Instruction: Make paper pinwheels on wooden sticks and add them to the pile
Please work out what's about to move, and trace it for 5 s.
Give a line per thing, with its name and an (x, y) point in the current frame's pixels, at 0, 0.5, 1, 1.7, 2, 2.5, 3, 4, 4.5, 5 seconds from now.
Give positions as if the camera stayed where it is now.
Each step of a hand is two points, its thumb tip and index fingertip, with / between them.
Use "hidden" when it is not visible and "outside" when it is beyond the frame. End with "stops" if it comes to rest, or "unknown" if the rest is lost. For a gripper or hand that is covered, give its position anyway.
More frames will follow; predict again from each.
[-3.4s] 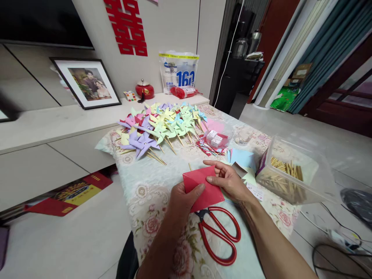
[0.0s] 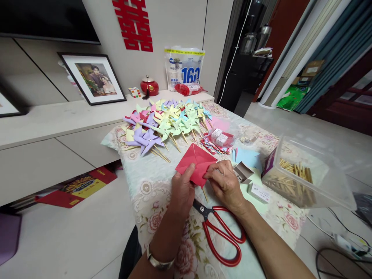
red pinwheel paper: (196, 163) (199, 164) (200, 167) (196, 160) (197, 156) (199, 157) (202, 160) (202, 161) (218, 162) (203, 164)
left hand: (197, 164)/(195, 162) (200, 163)/(200, 163) (200, 164)/(202, 167) (195, 160)/(195, 157) (198, 156)/(195, 154) (202, 156)/(199, 153) (203, 158)/(202, 157) (205, 160)/(203, 157) (208, 164)/(201, 172) (204, 164)/(204, 158)
right hand: (212, 175)/(204, 179) (215, 173)/(207, 178) (216, 172)/(209, 177) (218, 168)/(212, 169) (218, 166)/(216, 163) (218, 164)/(217, 161) (226, 160)/(222, 158) (216, 167)/(215, 161) (228, 162)/(229, 162) (217, 174)/(209, 173)

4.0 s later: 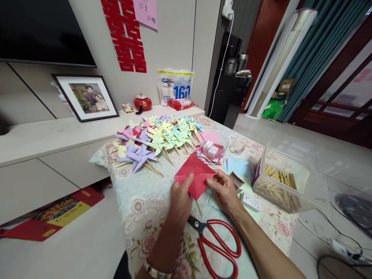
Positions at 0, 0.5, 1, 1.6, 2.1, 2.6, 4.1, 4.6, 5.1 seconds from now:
red pinwheel paper: (195, 174) (209, 174) (196, 177) (191, 177) (191, 178) (193, 176) (195, 179) (196, 182) (202, 192)
left hand: (197, 173)/(195, 170) (200, 177)/(194, 185) (196, 177)/(196, 171) (194, 178)/(190, 174) (192, 178)/(189, 175) (195, 179)/(191, 179) (200, 182)/(198, 180) (198, 182)/(193, 179) (205, 192)/(199, 185)
right hand: (207, 179)/(207, 173) (218, 173)/(220, 173) (209, 186)/(201, 186) (206, 192)/(195, 191) (201, 187)/(196, 188) (199, 189)/(197, 192) (200, 188)/(204, 195) (214, 176)/(213, 173) (208, 185)/(205, 167)

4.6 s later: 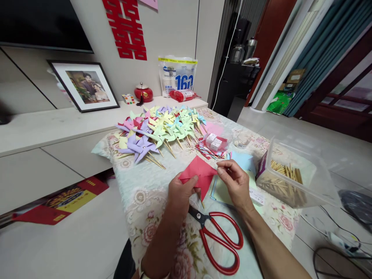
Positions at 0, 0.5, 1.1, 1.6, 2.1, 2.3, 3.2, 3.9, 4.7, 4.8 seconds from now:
red pinwheel paper: (199, 175) (205, 185) (205, 186) (206, 179) (202, 179) (197, 176) stops
left hand: (201, 175)/(196, 171) (208, 185)/(201, 178) (208, 186)/(200, 175) (210, 180)/(208, 177) (206, 179)/(204, 174) (201, 176)/(200, 171) (197, 177)/(196, 176) (201, 178)/(199, 176) (203, 179)/(201, 177) (204, 179)/(202, 177)
right hand: (218, 169)/(217, 166) (211, 178)/(208, 159) (208, 187)/(207, 160) (208, 179)/(210, 155) (210, 176)/(210, 158) (210, 176)/(212, 154) (208, 186)/(202, 186) (204, 185)/(203, 188) (207, 182)/(207, 187) (207, 182)/(207, 187)

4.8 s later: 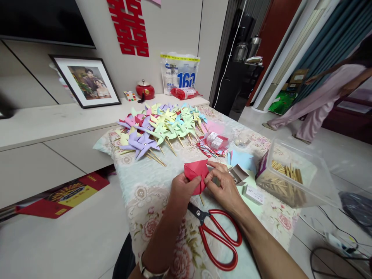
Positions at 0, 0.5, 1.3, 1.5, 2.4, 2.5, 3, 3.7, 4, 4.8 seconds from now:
red pinwheel paper: (196, 174) (196, 174) (198, 175) (202, 183) (205, 187) (205, 186) (210, 176) (202, 175) (197, 175) (196, 175)
left hand: (205, 177)/(202, 175) (204, 177)/(202, 175) (204, 178)/(202, 176) (206, 185)/(206, 184) (205, 192)/(203, 193) (207, 192)/(205, 192) (206, 168)/(207, 171) (205, 175)/(202, 173) (201, 174)/(200, 172) (198, 174)/(197, 174)
right hand: (207, 180)/(207, 185) (208, 181)/(207, 185) (209, 175)/(209, 175) (218, 169)/(217, 154) (207, 191)/(201, 164) (207, 189)/(202, 162) (213, 176)/(214, 152) (211, 176)/(209, 158) (209, 177)/(209, 156) (209, 182)/(201, 182)

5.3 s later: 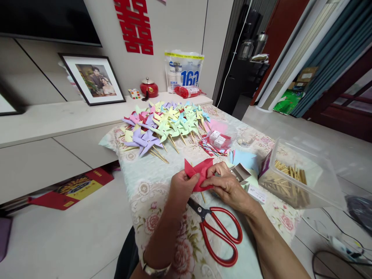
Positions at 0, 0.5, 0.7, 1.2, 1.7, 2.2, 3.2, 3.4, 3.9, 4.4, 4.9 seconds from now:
red pinwheel paper: (199, 174) (199, 173) (199, 173) (200, 174) (200, 174) (200, 174) (201, 174) (201, 175) (201, 175) (204, 187) (205, 187)
right hand: (208, 185)/(198, 187) (206, 181)/(205, 183) (205, 180)/(207, 185) (206, 180)/(208, 184) (206, 183)/(207, 189) (207, 178)/(209, 183) (206, 178)/(208, 183) (206, 179)/(209, 184) (209, 174)/(211, 179) (215, 178)/(207, 159) (208, 189)/(202, 163)

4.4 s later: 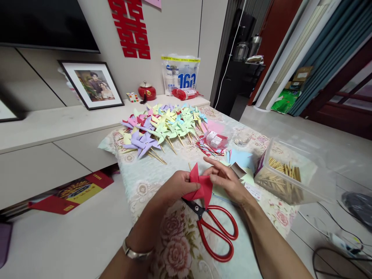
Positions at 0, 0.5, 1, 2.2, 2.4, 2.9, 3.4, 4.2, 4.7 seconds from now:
red pinwheel paper: (200, 185) (201, 186) (203, 182) (200, 175) (199, 175) (193, 174) (193, 175) (196, 178) (196, 178)
right hand: (210, 176)/(203, 158) (204, 187)/(199, 163) (207, 183)/(202, 159) (207, 173)/(205, 161) (206, 174)/(205, 161) (207, 178)/(201, 174) (204, 181)/(201, 183) (206, 180)/(207, 183) (207, 181)/(207, 183)

